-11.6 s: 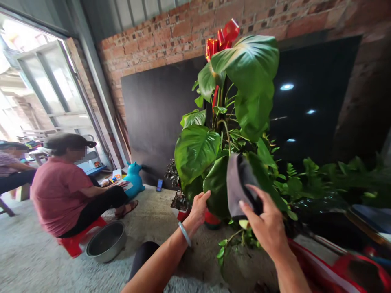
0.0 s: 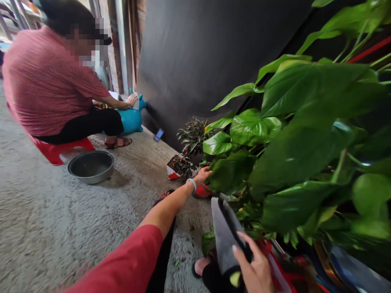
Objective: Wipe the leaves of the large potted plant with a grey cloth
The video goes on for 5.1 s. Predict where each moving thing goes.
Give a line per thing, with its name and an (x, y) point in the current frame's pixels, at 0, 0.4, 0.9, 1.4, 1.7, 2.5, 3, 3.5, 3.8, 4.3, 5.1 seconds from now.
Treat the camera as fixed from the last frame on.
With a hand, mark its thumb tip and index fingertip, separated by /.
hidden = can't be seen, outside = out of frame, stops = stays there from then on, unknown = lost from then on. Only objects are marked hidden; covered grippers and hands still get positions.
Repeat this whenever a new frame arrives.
grey cloth with yellow underside: (228, 236) (216, 214) (205, 214) (218, 200) (232, 217) (226, 237) (225, 237) (239, 191) (216, 224) (217, 237) (355, 258)
right hand: (237, 241)/(237, 231) (223, 213)/(224, 207) (212, 212)/(213, 208) (222, 205)/(223, 201) (234, 218)/(236, 212) (237, 250)/(241, 236) (217, 257)/(230, 237) (242, 198)/(253, 180) (236, 229)/(234, 204) (236, 246)/(234, 218) outside/(373, 265)

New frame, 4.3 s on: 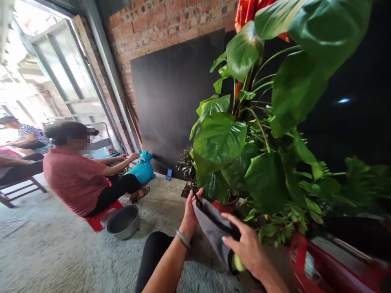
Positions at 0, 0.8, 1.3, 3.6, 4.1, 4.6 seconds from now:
grey cloth with yellow underside: (217, 230) (282, 194) (330, 207) hidden (256, 162) (267, 160)
left hand: (196, 189)/(206, 188) (224, 202)/(222, 197) (242, 180)/(239, 174) (207, 165)/(208, 167) (220, 170)/(223, 171) (225, 174)/(227, 177)
right hand: (227, 229)/(221, 208) (295, 214)/(302, 195) (350, 226)/(360, 209) unknown

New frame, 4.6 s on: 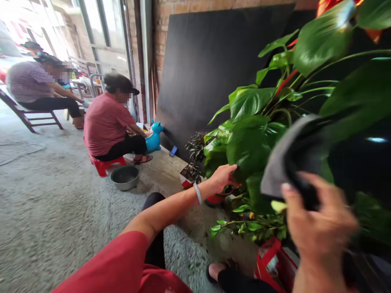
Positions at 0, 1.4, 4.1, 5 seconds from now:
grey cloth with yellow underside: (294, 163) (225, 239) (318, 289) (235, 235)
left hand: (237, 165)/(238, 169) (214, 174)/(215, 176) (223, 228)/(222, 229) (217, 228)/(215, 225)
right hand: (277, 197)/(279, 186) (237, 239)/(235, 229) (332, 275)/(347, 286) (254, 247)/(253, 241)

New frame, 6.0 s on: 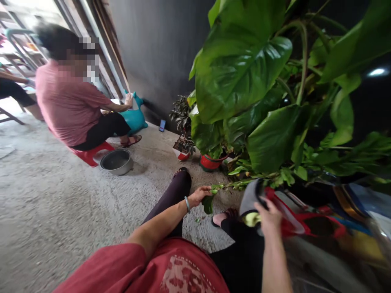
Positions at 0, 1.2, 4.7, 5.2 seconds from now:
grey cloth with yellow underside: hidden (203, 176) (219, 171) (223, 155)
left hand: (214, 193)/(212, 190) (198, 149)/(207, 149) unknown

